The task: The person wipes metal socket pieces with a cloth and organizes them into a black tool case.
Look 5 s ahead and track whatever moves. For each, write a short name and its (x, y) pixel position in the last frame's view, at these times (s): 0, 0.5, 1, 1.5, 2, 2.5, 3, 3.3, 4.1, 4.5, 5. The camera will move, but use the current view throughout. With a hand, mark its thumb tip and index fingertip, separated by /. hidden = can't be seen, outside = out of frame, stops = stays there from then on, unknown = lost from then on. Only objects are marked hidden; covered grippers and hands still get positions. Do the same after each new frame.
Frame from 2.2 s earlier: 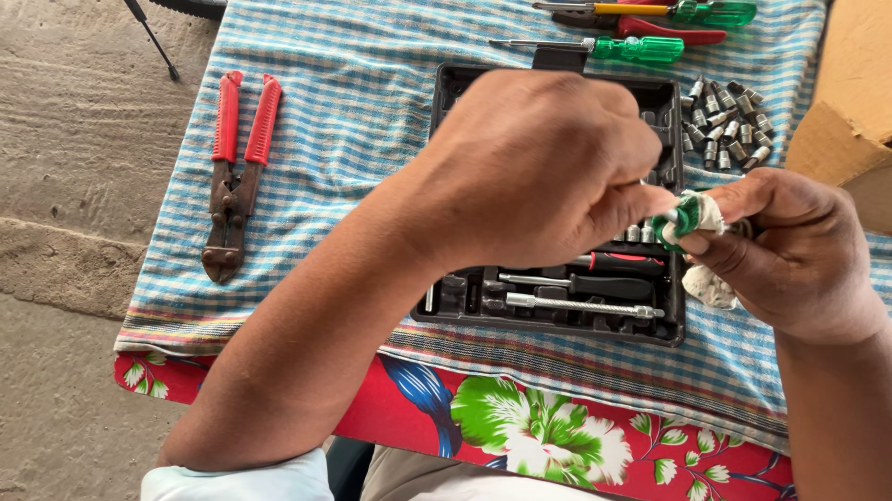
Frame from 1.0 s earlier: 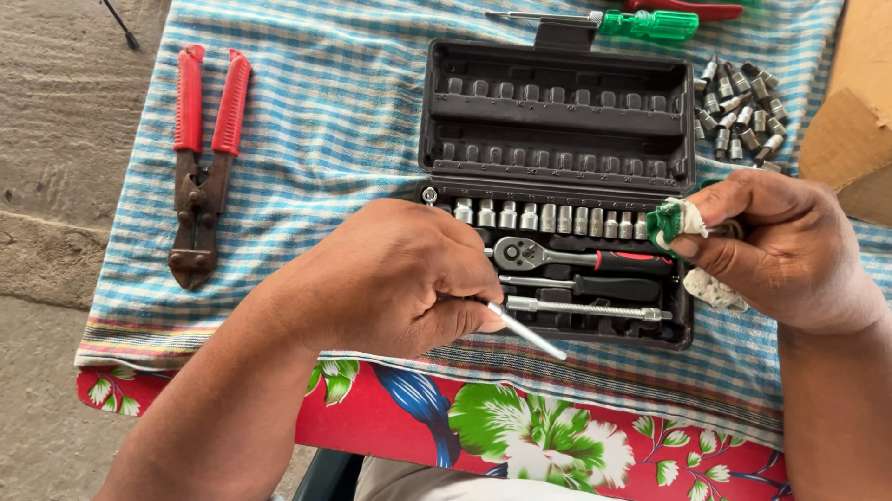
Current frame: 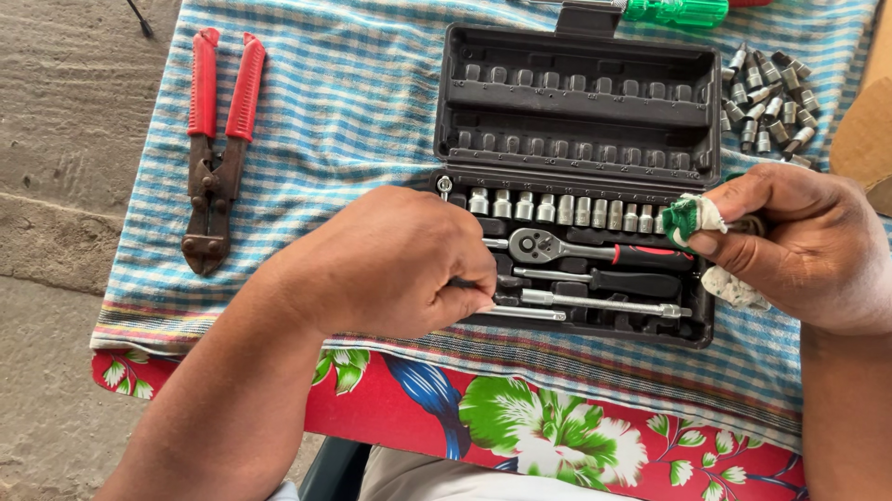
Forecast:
white and green cloth: (708, 239) (706, 240) (753, 220) (795, 222) (751, 216) (702, 219) (679, 207) (689, 204) (684, 206) (690, 213) (684, 215)
small metal bit socket: hidden hidden hidden (593, 118) (645, 139) hidden hidden hidden hidden (671, 187) (656, 189)
left hand: (474, 302)/(473, 295) (487, 324)/(484, 322) (498, 313)/(489, 309) (580, 140)/(632, 112) (656, 168)/(668, 117) (643, 179)/(663, 157) (658, 206)/(624, 186) (668, 204)/(650, 181) (653, 192)/(604, 199) (685, 187)/(673, 170) (665, 192)/(650, 176)
right hand: (708, 242)/(710, 229) (704, 243)/(705, 229) (755, 210)/(770, 207) (864, 146)/(857, 150) (749, 180)/(758, 175) (695, 195)/(697, 180) (654, 218)/(667, 192) (676, 202)/(688, 187) (684, 212)/(690, 193) (678, 206)/(686, 190) (674, 200)/(687, 184)

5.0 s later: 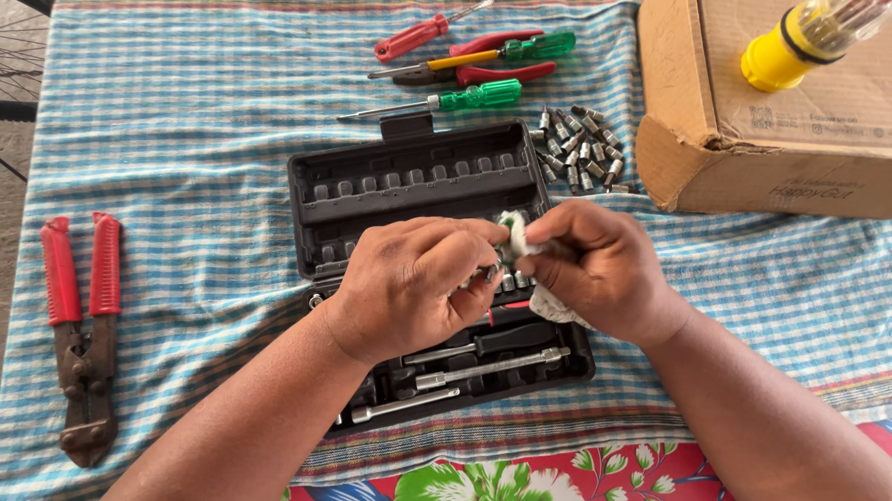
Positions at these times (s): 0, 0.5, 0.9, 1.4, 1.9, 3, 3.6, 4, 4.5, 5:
white and green cloth: (538, 273) (537, 285) (543, 289) (545, 295) (545, 283) (592, 258) (595, 289) (626, 251) (625, 274) (633, 266)
small metal bit socket: (492, 270) (501, 267) (507, 265) (507, 262) (507, 259) hidden hidden (332, 253) stops
left hand: (503, 268)/(481, 263) (500, 255)/(489, 251) (503, 263)/(502, 252) (508, 266)/(471, 270) (509, 273)/(469, 272) (291, 237)/(300, 246) (302, 245)/(311, 249) (301, 240)/(311, 253) (313, 148)/(329, 152) (336, 148)/(352, 151)
right hand: (525, 262)/(531, 246) (525, 268)/(519, 251) (526, 263)/(527, 253) (526, 268)/(529, 256) (538, 271)/(547, 259) (573, 219)/(583, 207) (574, 251)/(586, 257) (623, 172)/(619, 157) (587, 199)/(586, 164) (591, 198)/(584, 153)

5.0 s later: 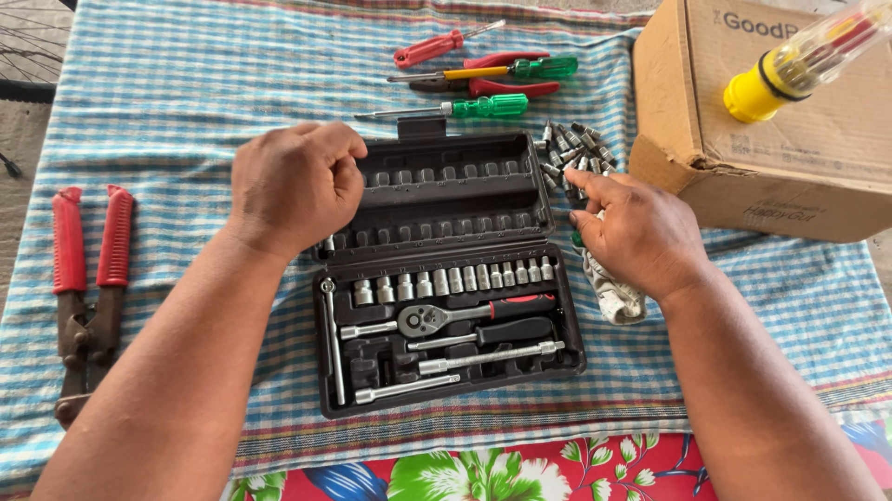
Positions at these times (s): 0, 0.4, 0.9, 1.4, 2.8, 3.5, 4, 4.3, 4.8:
white and green cloth: (610, 283) (611, 287) (614, 284) (606, 279) (610, 282) (577, 320) (585, 319) (585, 303) (564, 306)
left hand: (340, 152)/(355, 157) (351, 160)/(363, 164) (355, 159)/(366, 161) (360, 143)/(360, 154) outside/(598, 497) (540, 308)/(539, 271) (546, 291)/(519, 285) (533, 283)/(509, 283) (536, 290)/(520, 282)
right hand: (575, 217)/(570, 176) (575, 216)/(573, 179) (575, 221)/(599, 195) (576, 205)/(589, 202) (584, 215)/(600, 206) (548, 287)/(560, 272) (544, 292)/(555, 280) (555, 258)/(556, 259) (542, 282)/(519, 266)

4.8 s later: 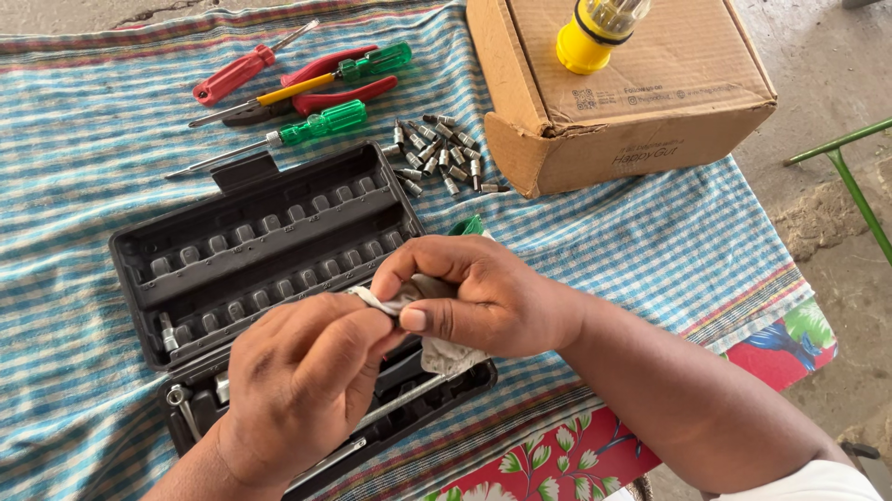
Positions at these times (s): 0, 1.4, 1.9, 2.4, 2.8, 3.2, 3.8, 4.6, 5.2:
white and green cloth: (439, 334) (440, 336) (438, 360) (430, 328) (432, 324) (438, 328) (420, 314) (425, 320) (436, 328)
small metal bit socket: hidden (390, 313) (396, 333) (396, 333) (397, 333) (376, 329) (369, 319) (382, 304) (382, 314)
left hand: (403, 327)/(382, 325) (389, 333)/(364, 316) (401, 346)/(378, 330) (399, 343)/(346, 364) (401, 352)/(371, 335) (379, 333)/(350, 324) (391, 325)/(356, 317) (380, 322)/(373, 320) (381, 317)/(362, 309)
right hand: (404, 319)/(384, 300) (414, 306)/(393, 298) (408, 338)/(413, 336) (413, 343)/(409, 318) (407, 348)/(403, 324) (414, 325)/(403, 302) (406, 330)/(390, 293) (397, 309)/(377, 283) (405, 308)/(397, 296)

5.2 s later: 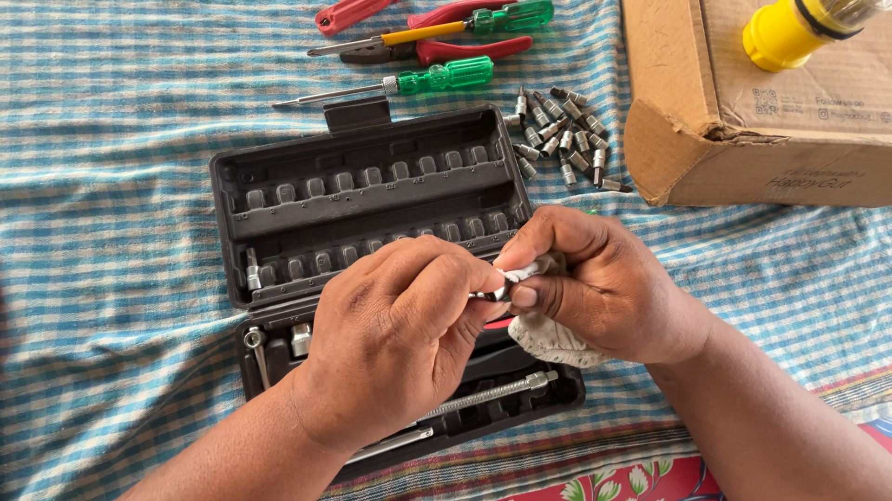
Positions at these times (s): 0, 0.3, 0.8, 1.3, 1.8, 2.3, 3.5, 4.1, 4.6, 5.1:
white and green cloth: (544, 317) (540, 320) (538, 323) (544, 321) (629, 227) (549, 316) (549, 319) (541, 316) stops
small metal bit socket: (496, 291) (492, 294) (487, 293) (492, 291) (480, 290) (480, 297) hidden hidden (275, 252) hidden
left hand: (503, 294)/(488, 283) (505, 303)/(464, 312) (498, 300)/(459, 324) (505, 305)/(471, 294) (483, 288)/(465, 284) (479, 303)/(465, 289) (477, 291)/(479, 287) (483, 292)/(444, 302) (294, 210)/(267, 228) (285, 245)/(254, 250)
right hand: (514, 290)/(506, 275) (510, 299)/(502, 282) (508, 309)/(503, 288) (514, 292)/(509, 272) (707, 105)/(658, 122) (493, 317)/(503, 306) (501, 291)/(498, 280) (514, 280)/(506, 276) (515, 266)/(511, 269) (508, 269)/(506, 271)

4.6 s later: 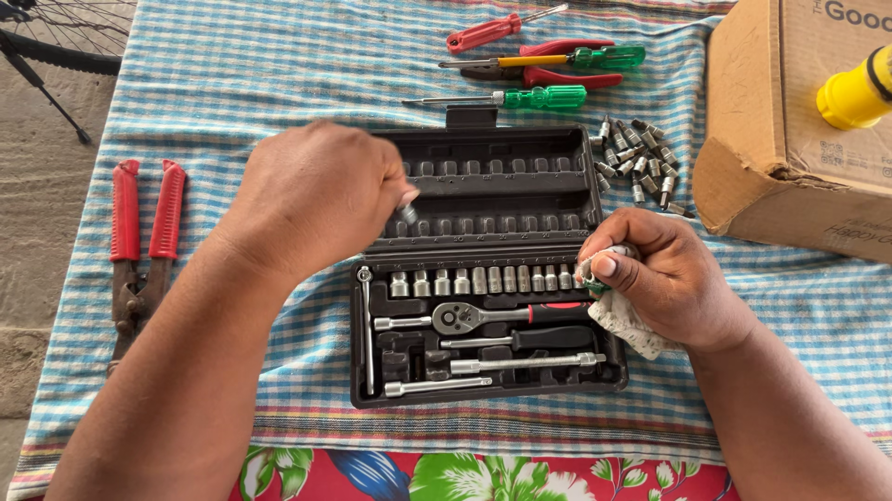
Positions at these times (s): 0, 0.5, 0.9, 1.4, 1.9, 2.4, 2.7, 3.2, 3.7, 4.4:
white and green cloth: (620, 309) (615, 308) (614, 303) (615, 303) (695, 270) (686, 317) (685, 314) (626, 267) (609, 272) (584, 278)
small metal bit socket: (407, 212) hidden hidden hidden hidden hidden hidden hidden (400, 232) (400, 232)
small metal bit socket: hidden hidden hidden hidden hidden hidden hidden (586, 243) (560, 263) hidden
left hand: (420, 183)/(394, 196) (400, 214)/(372, 216) (396, 217)/(375, 217) (403, 219)/(378, 222) (435, 216)/(381, 226) (440, 210)/(384, 217) (440, 209)/(387, 215) (525, 252)/(489, 231) (545, 270)/(537, 259) (548, 262)/(546, 259)
right hand: (598, 260)/(590, 266) (590, 262)/(585, 267) (580, 261)/(579, 266) (578, 262)/(574, 267) (689, 177)/(684, 184) (630, 207)/(621, 191) (623, 217)/(629, 208) (588, 254)/(600, 242) (568, 279)/(577, 260) (568, 275)/(564, 241)

